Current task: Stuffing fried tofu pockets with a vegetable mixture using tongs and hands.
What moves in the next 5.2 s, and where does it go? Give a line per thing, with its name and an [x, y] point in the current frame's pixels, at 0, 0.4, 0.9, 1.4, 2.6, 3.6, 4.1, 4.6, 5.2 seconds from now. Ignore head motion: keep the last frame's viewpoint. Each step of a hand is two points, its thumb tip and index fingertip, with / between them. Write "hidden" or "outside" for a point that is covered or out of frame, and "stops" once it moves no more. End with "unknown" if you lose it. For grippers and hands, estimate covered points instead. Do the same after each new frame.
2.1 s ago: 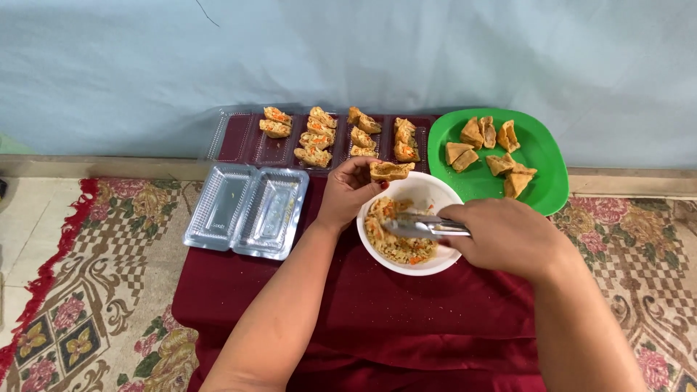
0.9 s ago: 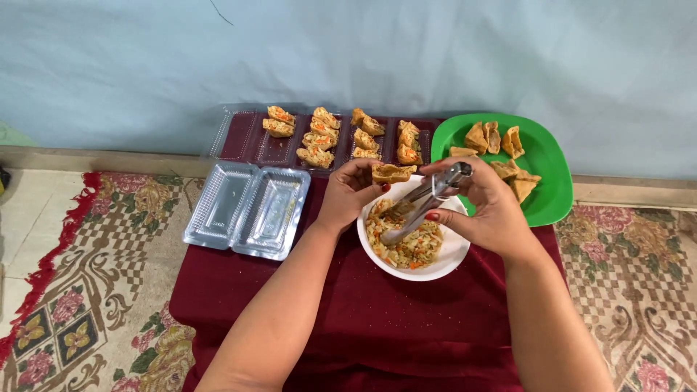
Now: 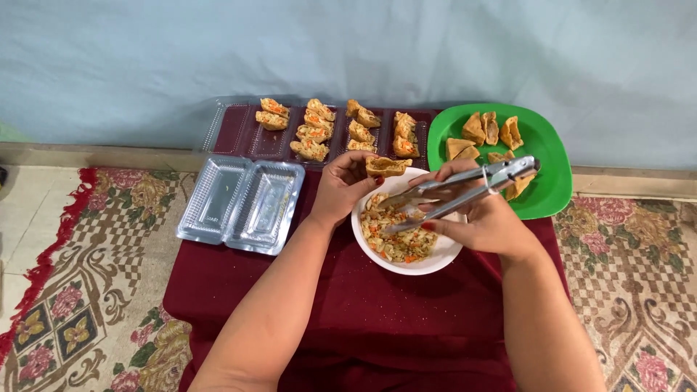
metal tongs: [455, 194] [439, 205] [459, 196] [487, 203] [498, 199] [512, 182] [501, 181] [514, 185] [455, 220]
fried tofu pocket: [387, 167] [388, 168] [388, 167] [391, 169] [394, 180] [397, 189] [395, 189] [379, 176] [364, 180]
left hand: [383, 183]/[375, 158] [384, 184]/[376, 160] [385, 185]/[375, 160] [382, 186]/[378, 159] [379, 199]/[381, 173] [382, 205]/[386, 182] [387, 202]/[385, 181] [369, 195]/[370, 170] [365, 198]/[351, 179]
right hand: [430, 226]/[441, 181] [419, 234]/[417, 194] [428, 231]/[429, 194] [464, 239]/[457, 199] [466, 231]/[480, 196] [471, 202]/[513, 170] [459, 194]/[501, 166] [477, 217]/[502, 171] [426, 235]/[440, 209]

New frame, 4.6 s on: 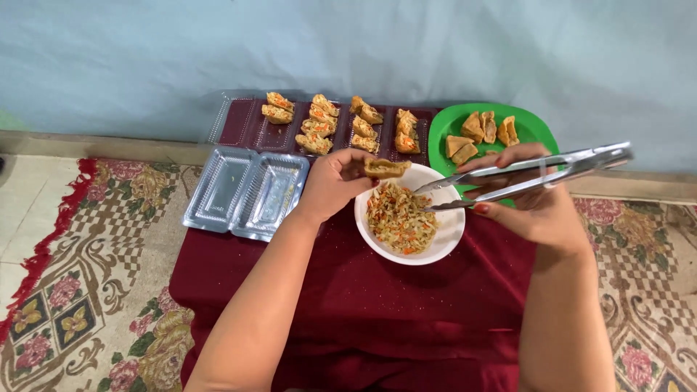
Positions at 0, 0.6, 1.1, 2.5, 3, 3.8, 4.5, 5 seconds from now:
metal tongs: [518, 179] [459, 213] [461, 216] [448, 216] [441, 219] [499, 192] [516, 193] [483, 199]
fried tofu pocket: [386, 168] [370, 171] [385, 187] [383, 183] [383, 183] [387, 193] [383, 186] [380, 179]
left hand: [375, 186]/[377, 162] [370, 189]/[357, 170] [373, 201]/[371, 180] [369, 199]/[369, 178] [371, 198]/[369, 178] [371, 211]/[374, 186] [373, 204]/[370, 180] [376, 196]/[366, 176]
right hand: [481, 210]/[507, 165] [430, 227]/[445, 202] [428, 231]/[445, 211] [420, 229]/[428, 210] [415, 233]/[424, 214] [459, 211]/[496, 181] [476, 213]/[513, 181] [444, 212]/[461, 189]

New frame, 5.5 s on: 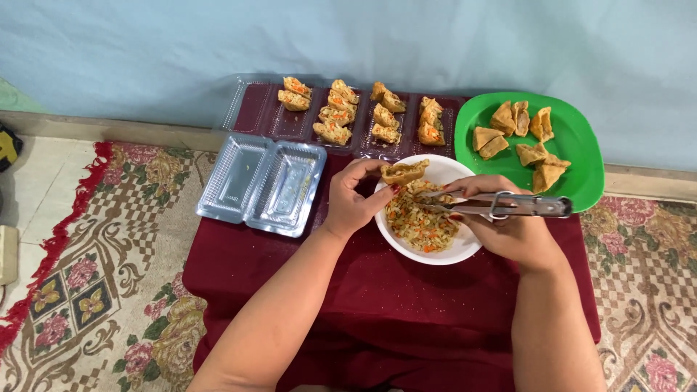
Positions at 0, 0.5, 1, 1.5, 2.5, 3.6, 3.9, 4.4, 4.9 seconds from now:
metal tongs: [490, 204] [546, 198] [562, 191] [499, 200] [514, 184] [491, 177] [510, 171] [513, 169] [481, 177]
fried tofu pocket: [404, 172] [409, 186] [408, 180] [406, 178] [407, 184] stops
left hand: [396, 190]/[390, 169] [392, 203]/[397, 177] [394, 199]/[394, 174] [397, 191]/[391, 172] [391, 202]/[396, 178] [401, 202]/[396, 180] stops
right hand: [451, 214]/[466, 199] [497, 214]/[536, 184] [509, 204]/[559, 175] [462, 212]/[476, 194] [466, 203]/[479, 176] [454, 192]/[455, 170] [457, 192]/[467, 166] [467, 190]/[476, 164] [446, 192]/[451, 170]

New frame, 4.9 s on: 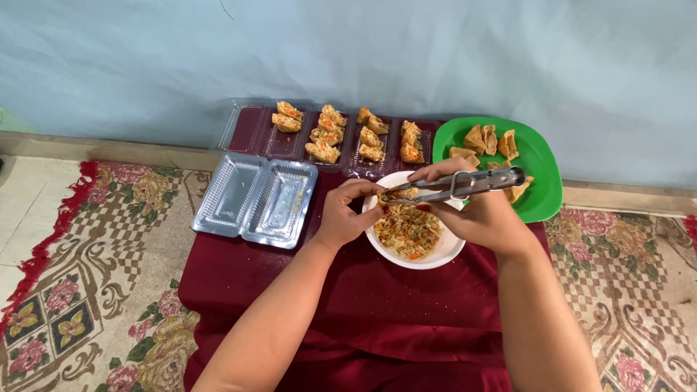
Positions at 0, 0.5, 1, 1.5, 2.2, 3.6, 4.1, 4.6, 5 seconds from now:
metal tongs: [457, 187] [478, 197] [479, 193] [465, 198] [508, 199] [505, 195] [481, 195] [493, 199] [498, 197]
fried tofu pocket: [396, 196] [387, 186] [387, 185] [390, 188] [392, 196] [388, 186] [388, 186] [392, 198] [392, 197]
right hand: [427, 200]/[431, 181] [450, 209]/[458, 189] [444, 209]/[461, 184] [430, 211]/[447, 191] [474, 215]/[502, 189] [474, 223]/[495, 185] [457, 219]/[469, 188] [456, 211]/[489, 185] [463, 206]/[494, 186]

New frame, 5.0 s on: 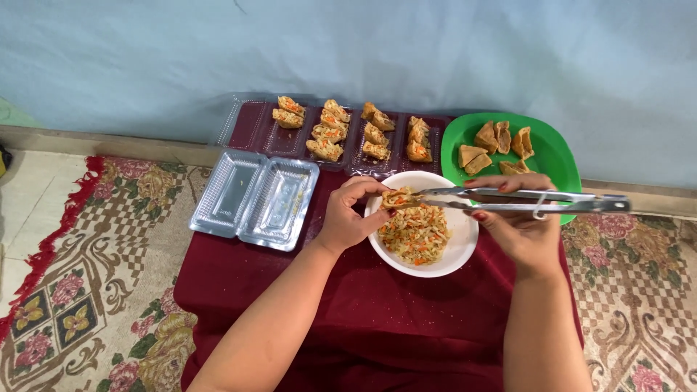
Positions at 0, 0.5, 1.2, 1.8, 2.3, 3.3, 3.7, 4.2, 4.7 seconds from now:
metal tongs: [514, 200] [491, 204] [492, 216] [533, 210] [518, 199] [513, 200] [516, 230] [468, 250] [540, 235]
fried tofu pocket: [400, 198] [398, 199] [395, 186] [399, 194] [398, 197] [403, 201] [396, 194] [393, 217] [390, 219]
left hand: [390, 215]/[386, 193] [392, 215]/[388, 195] [380, 207]/[378, 182] [384, 212]/[382, 188] [389, 211]/[383, 190] [394, 216]/[389, 194] [385, 213]/[382, 191] [383, 229]/[374, 209] [384, 231]/[376, 214]
right hand: [475, 210]/[510, 188] [456, 213]/[483, 189] [464, 245]/[466, 207] [492, 233]/[522, 204] [478, 210]/[515, 186] [477, 210]/[511, 187] [481, 243]/[496, 215] [449, 258]/[450, 239] [493, 242]/[522, 222]

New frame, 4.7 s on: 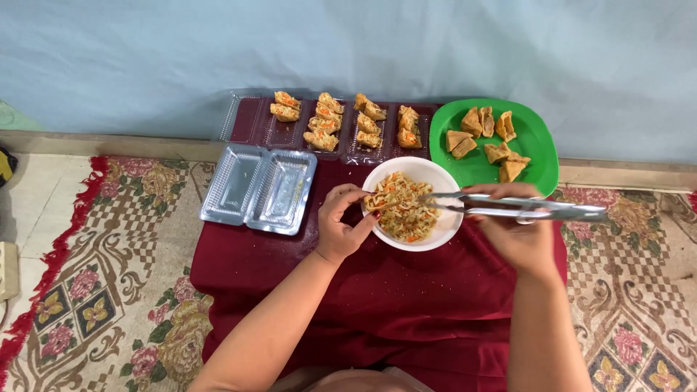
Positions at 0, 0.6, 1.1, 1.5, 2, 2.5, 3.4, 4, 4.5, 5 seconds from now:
metal tongs: [510, 207] [474, 196] [472, 201] [472, 202] [497, 200] [458, 212] [433, 222] [480, 232] [440, 224] [439, 218]
right hand: [470, 216]/[495, 197] [444, 210]/[464, 182] [442, 215]/[461, 191] [437, 218]/[454, 194] [467, 214]/[489, 185] [433, 225]/[441, 203] [416, 218]/[420, 205] [448, 225]/[458, 216] [422, 228]/[428, 210] [421, 218]/[423, 203]

